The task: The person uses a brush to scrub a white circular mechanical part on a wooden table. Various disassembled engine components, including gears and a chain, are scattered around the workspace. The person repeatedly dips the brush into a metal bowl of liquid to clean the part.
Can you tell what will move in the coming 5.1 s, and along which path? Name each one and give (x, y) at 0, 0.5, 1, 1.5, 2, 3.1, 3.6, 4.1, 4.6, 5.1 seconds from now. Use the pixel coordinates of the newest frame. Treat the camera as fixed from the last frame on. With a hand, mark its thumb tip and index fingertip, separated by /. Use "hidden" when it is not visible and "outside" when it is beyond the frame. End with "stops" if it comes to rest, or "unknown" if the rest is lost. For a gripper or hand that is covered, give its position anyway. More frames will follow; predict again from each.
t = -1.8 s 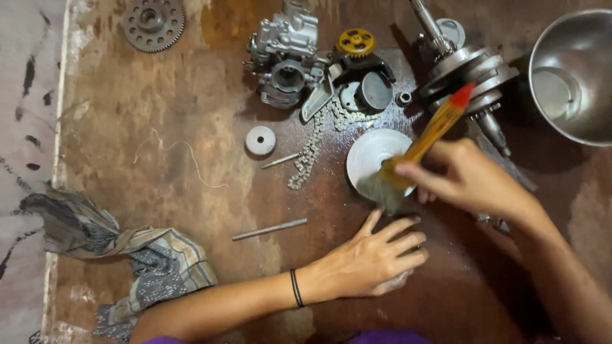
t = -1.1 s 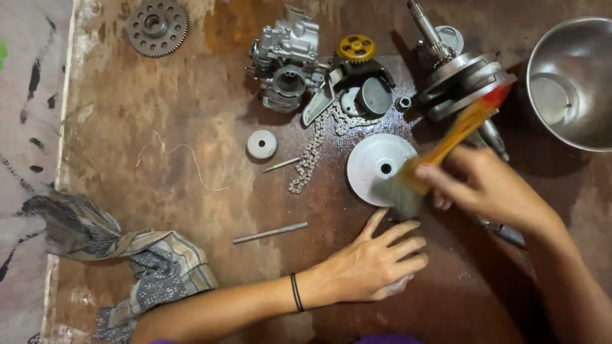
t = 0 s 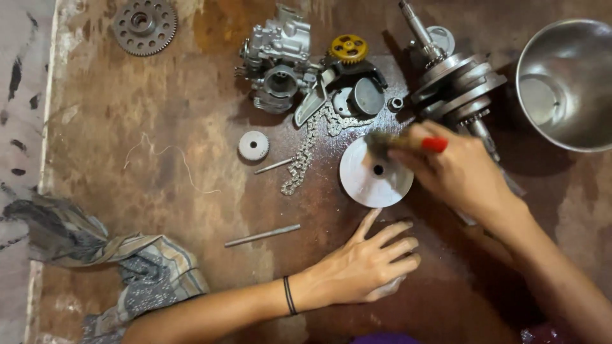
wooden paintbrush with red tip: (402, 144) (459, 179) (463, 152) (441, 108) (454, 143) (445, 131) (454, 171) (433, 110) (443, 168) (438, 144)
white circular pulley disc: (376, 171) (376, 171) (376, 171) (376, 171) (376, 171) (376, 171) (376, 171) (376, 171) (367, 161) (365, 154)
left hand: (394, 281)/(410, 262) (398, 281)/(412, 259) (398, 281)/(410, 260) (397, 283)/(409, 263) (396, 285)/(413, 261) (396, 287)/(413, 262) (398, 284)/(412, 262) (396, 286)/(412, 264) (399, 285)/(415, 261) (366, 201)/(354, 148)
right hand: (399, 156)/(406, 147) (425, 180)/(429, 173) (431, 160)/(437, 158) (412, 123)/(424, 125) (417, 150)/(429, 150) (416, 126)/(412, 122) (422, 160)/(414, 162) (405, 110)/(400, 120) (411, 153)/(404, 151) (410, 136)/(406, 140)

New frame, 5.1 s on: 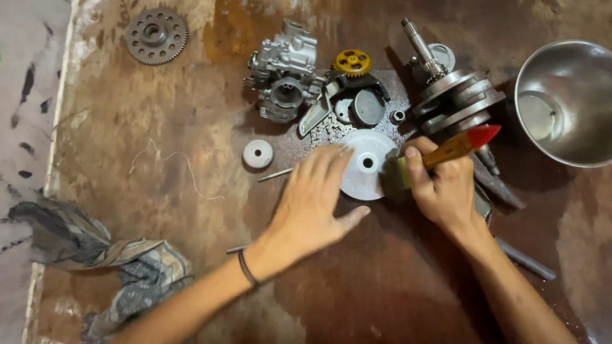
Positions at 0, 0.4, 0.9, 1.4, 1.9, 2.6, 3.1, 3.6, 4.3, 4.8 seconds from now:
wooden paintbrush with red tip: (437, 157) (437, 130) (421, 159) (419, 162) (407, 118) (381, 166) (385, 152) (402, 128) (423, 139) (408, 193)
left hand: (367, 211)/(356, 158) (368, 204)/(348, 121) (364, 213)/(347, 121) (365, 214)/(350, 125) (366, 217)/(345, 122) (365, 217)/(342, 119) (366, 214)/(341, 117) (365, 216)/(338, 119) (365, 217)/(345, 123) (365, 217)/(348, 125)
right hand: (411, 148)/(406, 152) (411, 123)/(399, 130) (386, 153)/(380, 154) (377, 161)/(378, 165) (370, 129)/(370, 141) (360, 150)/(364, 157) (364, 142)/(365, 150) (373, 133)/(379, 141) (401, 140)/(400, 150) (385, 176)/(385, 178)

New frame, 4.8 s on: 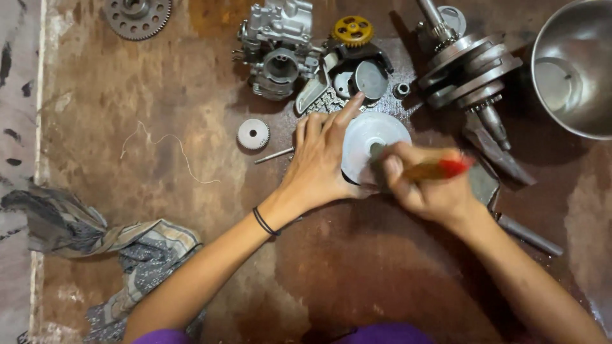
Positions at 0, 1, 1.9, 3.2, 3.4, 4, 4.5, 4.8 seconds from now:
wooden paintbrush with red tip: (421, 170) (449, 116) (422, 92) (422, 111) (415, 98) (400, 137) (445, 102) (429, 89)
white circular pulley disc: (376, 149) (378, 150) (378, 151) (380, 164) (379, 165) (379, 159) stops
left hand: (374, 196)/(358, 97) (375, 197)/(359, 99) (376, 195)/(357, 96) (372, 208)/(367, 101) (375, 210)/(366, 102) (375, 204)/(364, 98) stops
right hand: (397, 152)/(397, 155) (411, 117)/(404, 122) (381, 102)/(378, 117) (397, 109)/(399, 113) (391, 105)/(397, 111) (378, 134)/(380, 135) (415, 95)/(410, 102) (404, 93)/(408, 102)

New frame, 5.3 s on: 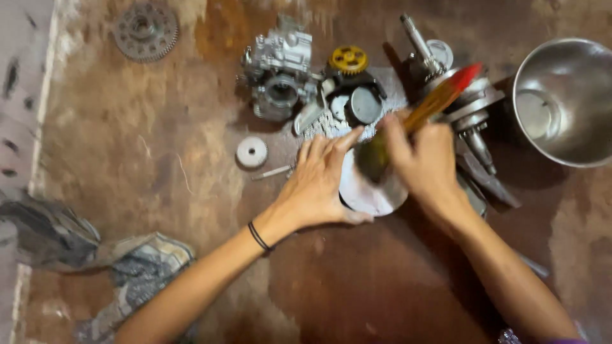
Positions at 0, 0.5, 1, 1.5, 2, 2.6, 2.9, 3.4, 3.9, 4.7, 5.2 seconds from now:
wooden paintbrush with red tip: (415, 120) (430, 147) (417, 125) (397, 151) (401, 186) (443, 162) (433, 147) (396, 140) (379, 149) (378, 150) (385, 149)
left hand: (367, 223)/(356, 129) (366, 219)/(359, 130) (364, 221)/(357, 129) (365, 222)/(356, 126) (363, 222)/(357, 126) (366, 217)/(358, 122) (368, 220)/(361, 121) (370, 216)/(359, 117) (370, 215)/(357, 115) (372, 215)/(359, 117) (366, 219)/(357, 122)
right hand: (388, 122)/(385, 129) (403, 138)/(395, 142) (389, 124)/(385, 127) (370, 152)/(372, 152) (382, 172)/(382, 174) (417, 156)/(411, 157) (402, 148)/(397, 154) (377, 133)/(381, 137) (367, 152)/(372, 142) (368, 148)/(373, 158) (374, 143)/(375, 152)

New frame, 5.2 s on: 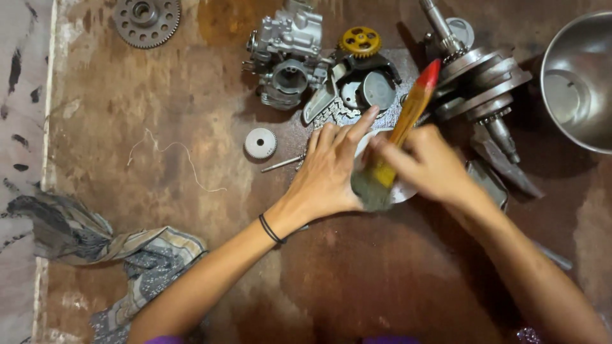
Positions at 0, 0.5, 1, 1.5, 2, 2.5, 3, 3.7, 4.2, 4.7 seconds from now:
wooden paintbrush with red tip: (398, 138) (424, 138) (456, 191) (442, 219) (456, 206) (478, 161) (450, 148) (413, 159) (418, 107) (414, 127)
right hand: (387, 132)/(387, 140) (408, 132)/(401, 134) (422, 164)/(417, 167) (419, 182)/(412, 182) (422, 178)/(416, 178) (435, 158)/(429, 160) (410, 144)/(402, 146) (385, 148)/(385, 154) (389, 120)/(396, 134) (397, 131)/(393, 142)

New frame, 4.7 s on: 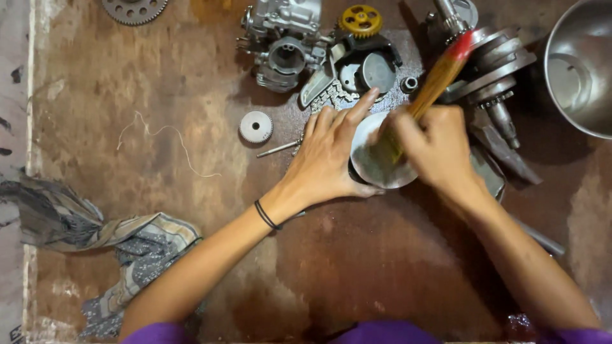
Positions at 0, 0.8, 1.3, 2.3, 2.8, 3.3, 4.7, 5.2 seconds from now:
wooden paintbrush with red tip: (418, 106) (409, 123) (478, 145) (442, 125) (390, 93) (396, 109) (470, 168) (452, 187)
left hand: (375, 197)/(369, 92) (378, 195)/(372, 88) (378, 195)/(382, 110) (380, 195)/(372, 91) (377, 193)/(366, 85) (377, 194)/(366, 87) (376, 199)/(370, 93) (378, 194)/(374, 92)
right hand: (401, 109)/(395, 121) (391, 132)/(387, 136) (438, 143)/(430, 139) (425, 110)/(423, 116) (384, 107)/(390, 111) (382, 119)/(401, 140) (439, 149)/(430, 149) (428, 166)/(422, 163)

